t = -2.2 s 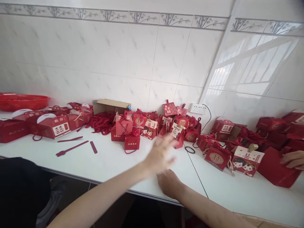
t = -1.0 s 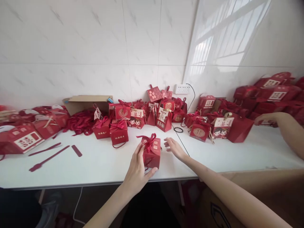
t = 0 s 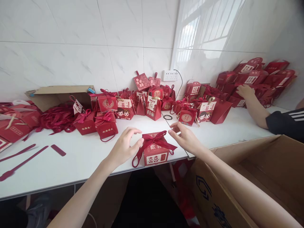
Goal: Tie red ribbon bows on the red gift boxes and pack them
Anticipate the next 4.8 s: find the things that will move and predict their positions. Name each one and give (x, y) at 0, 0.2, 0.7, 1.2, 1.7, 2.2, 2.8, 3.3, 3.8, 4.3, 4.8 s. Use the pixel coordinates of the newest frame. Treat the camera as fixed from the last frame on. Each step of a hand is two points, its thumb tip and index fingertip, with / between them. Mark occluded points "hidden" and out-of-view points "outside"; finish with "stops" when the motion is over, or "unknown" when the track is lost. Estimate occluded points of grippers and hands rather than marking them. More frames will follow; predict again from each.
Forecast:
left hand: (142, 138)/(142, 134) (153, 136)/(155, 136) (146, 131)/(141, 138) (144, 135)/(138, 145) (144, 138)/(142, 137) (148, 133)/(147, 137) (145, 134)/(146, 133) (143, 141)/(146, 134) (145, 134)/(143, 135) (147, 133)/(145, 135) (156, 148)/(156, 141)
right hand: (169, 130)/(169, 130) (166, 144)/(173, 151) (164, 123)/(170, 139) (162, 136)/(166, 141) (151, 149)/(153, 136) (151, 160)/(151, 134) (151, 160)/(151, 135) (152, 160)/(151, 135) (152, 161)/(152, 134) (149, 160)/(145, 159) (163, 166)/(159, 167)

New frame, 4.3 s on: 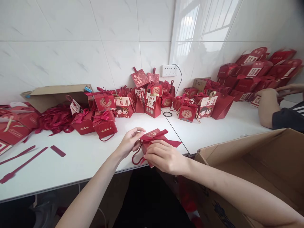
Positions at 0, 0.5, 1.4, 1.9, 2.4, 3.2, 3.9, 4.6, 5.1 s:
red gift box with ribbon bow and double-happiness label: (153, 146) (153, 154) (158, 149) stops
left hand: (145, 132)/(144, 133) (155, 147)/(155, 140) (162, 141)/(159, 143) (157, 142)/(157, 140) (159, 143)/(158, 142) (150, 133)/(145, 142) (148, 141)/(147, 141) (151, 137)/(148, 138) (147, 138)/(147, 139)
right hand: (147, 159)/(143, 158) (162, 166)/(157, 166) (156, 167)/(152, 167) (173, 143)/(175, 148) (174, 131)/(181, 145) (164, 133)/(171, 142) (168, 135)/(173, 144) (166, 137)/(173, 145) (167, 138)/(172, 145)

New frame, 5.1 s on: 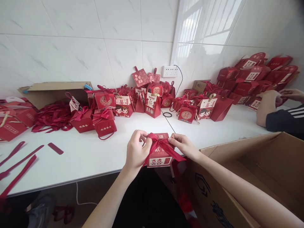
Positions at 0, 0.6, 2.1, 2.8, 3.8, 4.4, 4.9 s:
red gift box with ribbon bow and double-happiness label: (159, 151) (159, 152) (159, 151) (163, 144) (256, 146) (291, 182) (265, 183)
left hand: (148, 138)/(147, 139) (147, 141)/(154, 138) (150, 139)/(146, 147) (153, 141)/(152, 143) (223, 174)/(228, 170) (219, 172)/(224, 177) (220, 173)/(223, 176)
right hand: (167, 138)/(173, 146) (168, 138)/(175, 146) (170, 141)/(177, 150) (167, 160)/(168, 130) (286, 146)/(268, 145) outside/(286, 179) (296, 197)/(281, 189)

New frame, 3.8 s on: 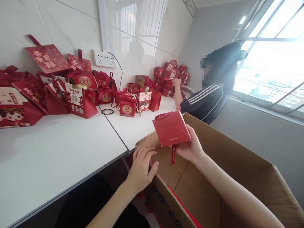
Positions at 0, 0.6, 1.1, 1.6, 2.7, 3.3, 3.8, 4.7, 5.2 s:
red gift box with ribbon bow and double-happiness label: (171, 129) (189, 145) (179, 153) (211, 195) hidden hidden hidden hidden hidden
red gift box with round gold emblem and gold cord: (127, 108) (127, 108) (127, 108) (127, 108) (127, 108) (126, 111) (139, 123) hidden hidden
red gift box with ribbon bow and red cord: (122, 98) (122, 98) (122, 98) (122, 98) (122, 98) (122, 98) (122, 98) (122, 98) (129, 101)
left hand: (154, 162)/(158, 156) (152, 161)/(156, 163) (152, 162)/(156, 163) (152, 160)/(153, 163) (154, 164)/(157, 164) (111, 166)/(118, 163) (121, 162)/(124, 150) unknown
right hand: (183, 125)/(176, 127) (194, 143)/(187, 145) (191, 155)/(186, 153) (222, 191)/(212, 193) (174, 159)/(178, 164) (124, 112)/(126, 101) (147, 119)/(144, 118) (155, 153)/(153, 150) unknown

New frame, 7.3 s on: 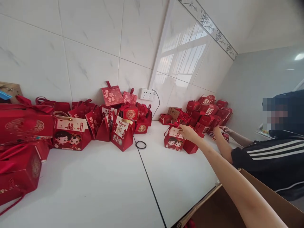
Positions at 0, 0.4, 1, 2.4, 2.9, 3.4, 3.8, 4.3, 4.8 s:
red gift box with cartoon couple and gold strap: (175, 139) (156, 179) hidden hidden hidden hidden hidden hidden hidden
right hand: (180, 131)/(178, 131) (176, 160)/(172, 157) unknown

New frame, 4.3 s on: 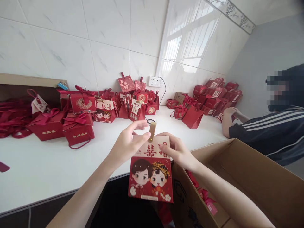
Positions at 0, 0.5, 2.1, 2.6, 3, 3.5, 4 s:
red gift box with cartoon couple and gold strap: (151, 168) (150, 176) (173, 180) (175, 187) (166, 173) (148, 156) (157, 154)
left hand: (150, 132)/(149, 123) (152, 131)/(150, 135) (163, 218)/(163, 221) outside (162, 205)/(150, 170) (150, 178)/(129, 152) (146, 171)/(135, 147)
right hand: (159, 144)/(155, 141) (158, 148)/(157, 148) (199, 155)/(174, 134) (190, 154)/(168, 140) (177, 143)/(163, 137) (153, 142)/(150, 143) (165, 149)/(164, 147)

